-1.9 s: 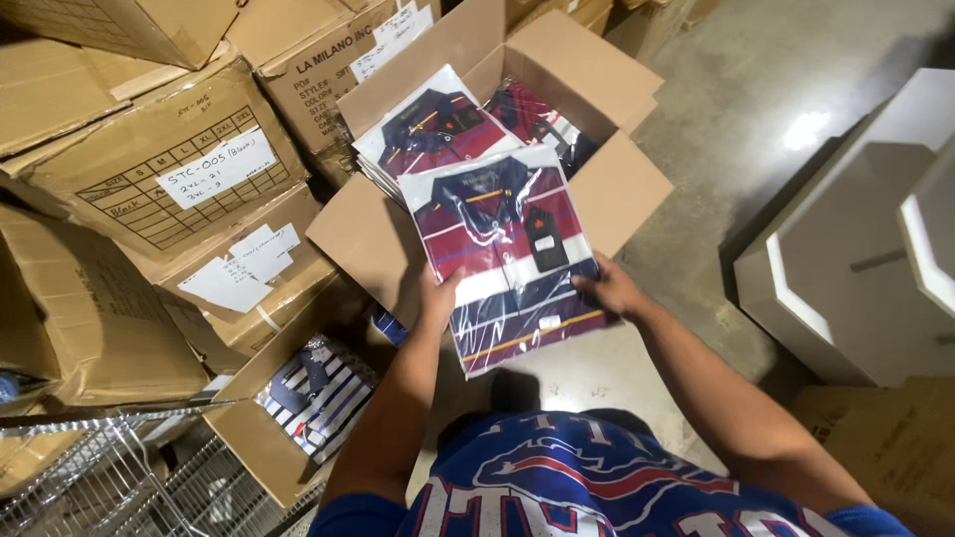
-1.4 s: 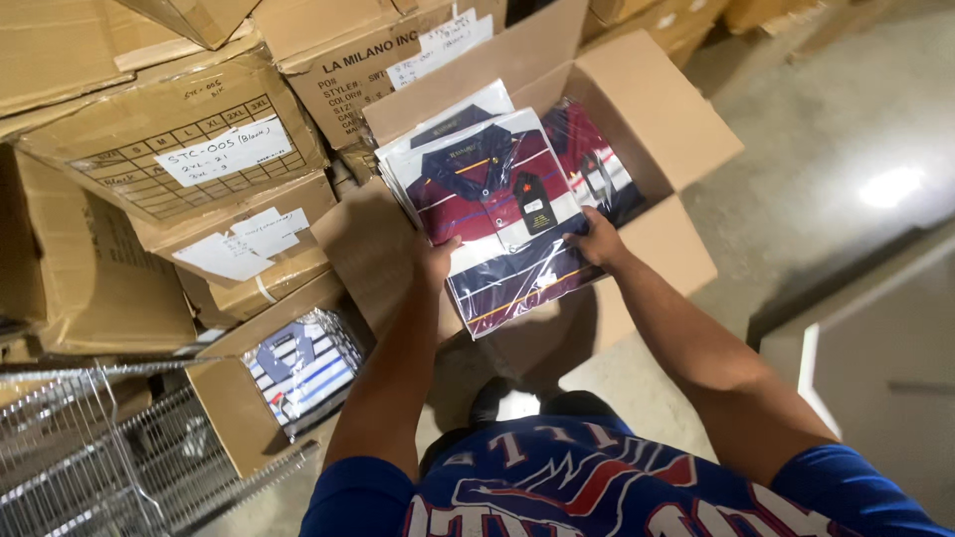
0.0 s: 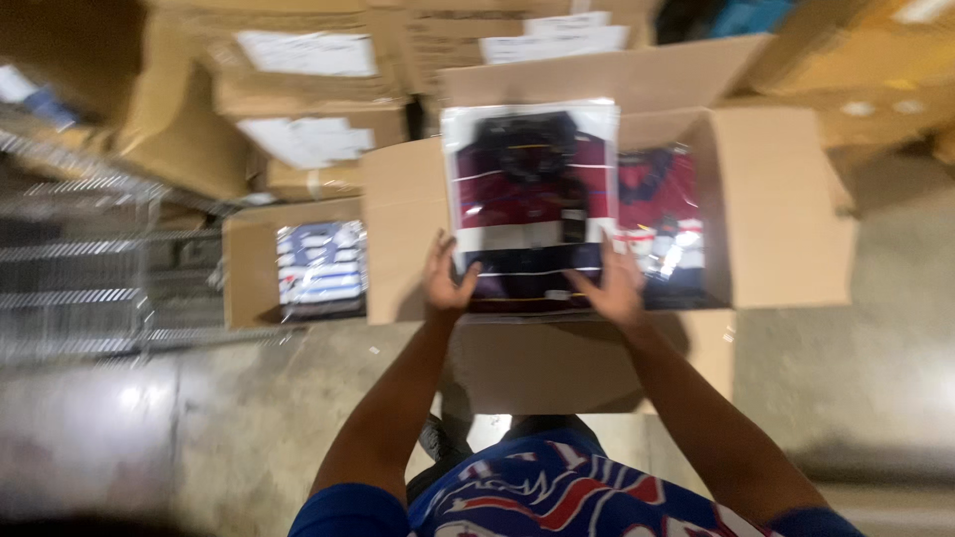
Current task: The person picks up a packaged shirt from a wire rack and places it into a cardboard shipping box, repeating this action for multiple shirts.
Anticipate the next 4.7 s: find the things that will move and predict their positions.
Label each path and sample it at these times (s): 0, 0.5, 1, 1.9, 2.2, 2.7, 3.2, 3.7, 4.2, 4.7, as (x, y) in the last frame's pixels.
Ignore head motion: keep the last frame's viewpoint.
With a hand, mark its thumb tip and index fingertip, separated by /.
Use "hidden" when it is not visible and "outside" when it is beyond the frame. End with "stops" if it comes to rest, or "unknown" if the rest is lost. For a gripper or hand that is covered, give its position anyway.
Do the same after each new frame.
bagged maroon, white and navy striped polo shirt: (530, 213) (512, 232) stops
left hand: (487, 265)/(463, 240) (321, 439)/(321, 432) outside outside outside outside outside outside outside outside
right hand: (570, 274)/(605, 229) (462, 352)/(469, 311) (205, 494)/(208, 465) outside outside outside outside outside outside outside

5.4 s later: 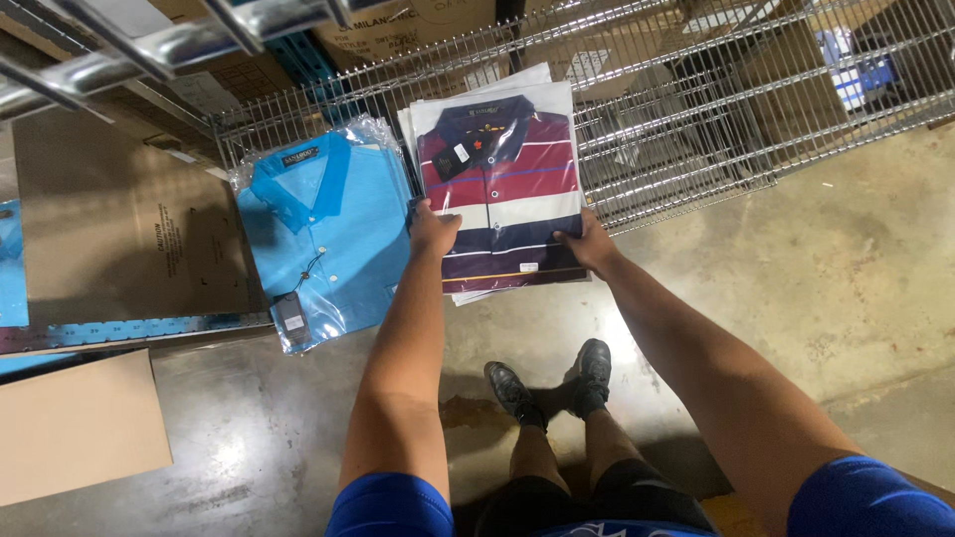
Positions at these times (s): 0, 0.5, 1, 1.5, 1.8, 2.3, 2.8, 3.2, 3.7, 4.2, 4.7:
bagged maroon, white and navy striped polo shirt: (500, 191) (519, 226) (581, 363) (871, 347) outside outside outside outside outside outside outside
left hand: (459, 215)/(429, 202) (469, 220)/(452, 230) (509, 356)/(490, 335) (766, 323)/(734, 289) outside outside outside outside outside outside outside
right hand: (548, 231)/(564, 217) (583, 267)/(584, 241) (689, 407)/(675, 370) outside/(954, 396) outside outside outside outside outside outside outside

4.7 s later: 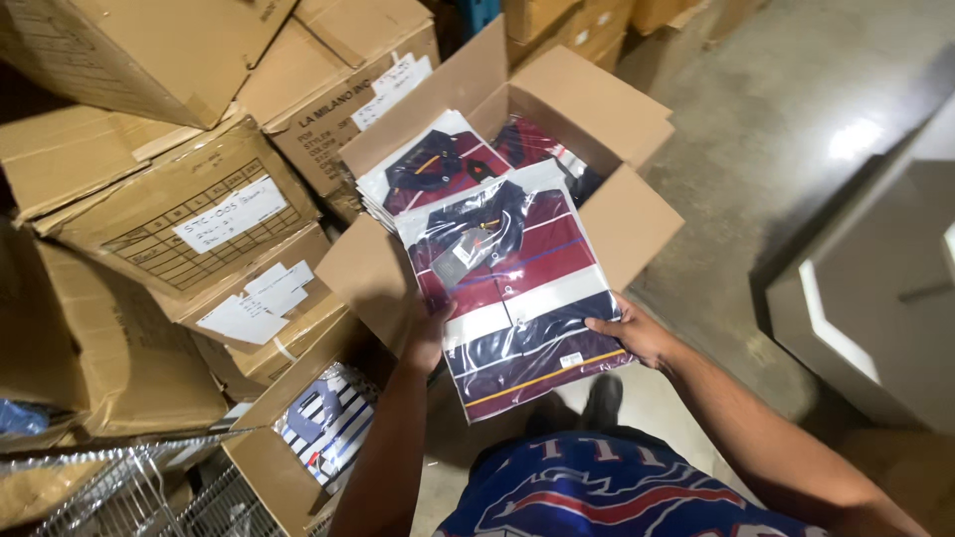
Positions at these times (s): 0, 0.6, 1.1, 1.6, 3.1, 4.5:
bagged maroon, white and navy striped polo shirt: (513, 291) (463, 210) (467, 210) (465, 204) hidden hidden
left hand: (455, 298)/(443, 285) (433, 242)/(408, 238) (433, 248)/(399, 249) (464, 242)/(420, 256) outside outside
right hand: (581, 326)/(579, 301) (521, 212)/(517, 191) (519, 198)/(520, 167) (516, 221)/(515, 183) outside outside

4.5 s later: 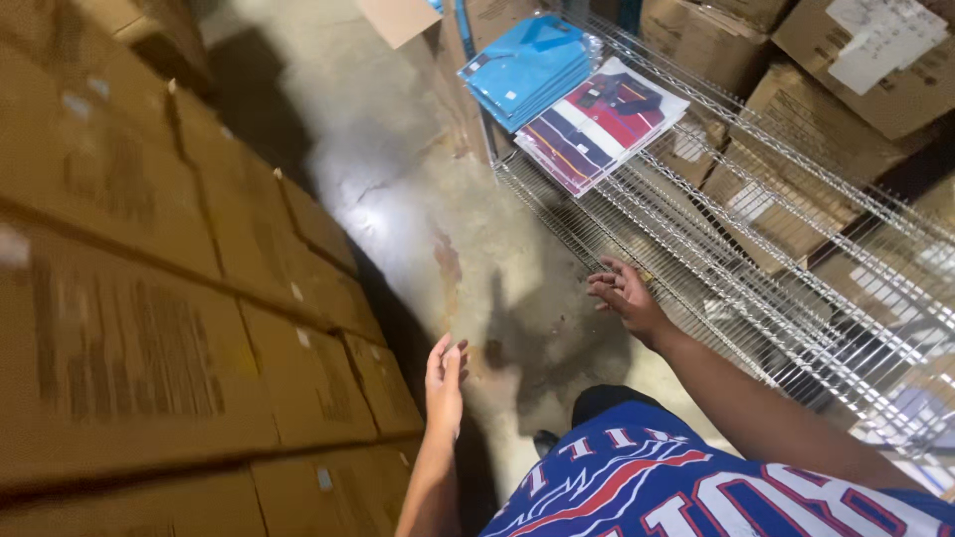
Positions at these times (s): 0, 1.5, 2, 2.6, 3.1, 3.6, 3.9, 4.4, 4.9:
bagged maroon, white and navy striped polo shirt: (600, 125) (600, 125) (604, 111) (615, 119) (605, 124) (573, 111) (549, 112) (576, 152) (672, 324)
left hand: (454, 355)/(448, 339) (525, 80)/(529, 89) (573, 108)/(572, 106) (576, 127)/(578, 114) (581, 119)/(574, 117) (563, 100)/(565, 107) (538, 94)/(543, 94) (564, 110)/(571, 106) (679, 263)/(698, 262)
right hand: (598, 287)/(604, 259) (574, 137)/(589, 147) (588, 136)/(613, 153) (601, 149)/(619, 157) (592, 136)/(602, 143) (553, 112)/(565, 115) (526, 135)/(543, 141) (534, 224)/(561, 222) (576, 382)/(603, 394)

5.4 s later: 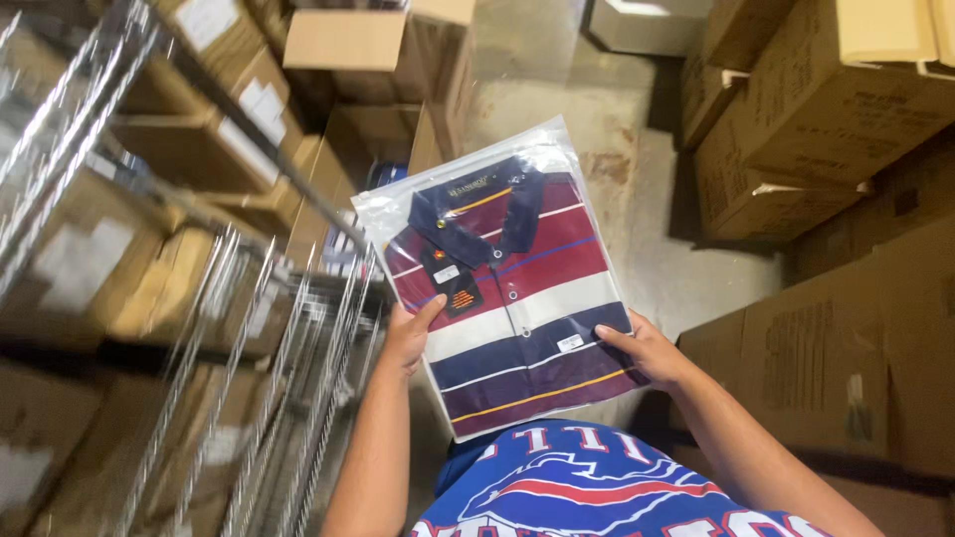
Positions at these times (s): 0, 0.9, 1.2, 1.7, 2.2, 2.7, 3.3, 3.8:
bagged maroon, white and navy striped polo shirt: (504, 283) (559, 40) outside outside outside outside outside outside
left hand: (446, 296)/(439, 284) (510, 59)/(504, 56) (492, 17)/(482, 18) outside outside outside outside outside
right hand: (593, 334)/(588, 321) (621, 73)/(618, 75) (591, 23)/(588, 26) outside outside outside outside outside

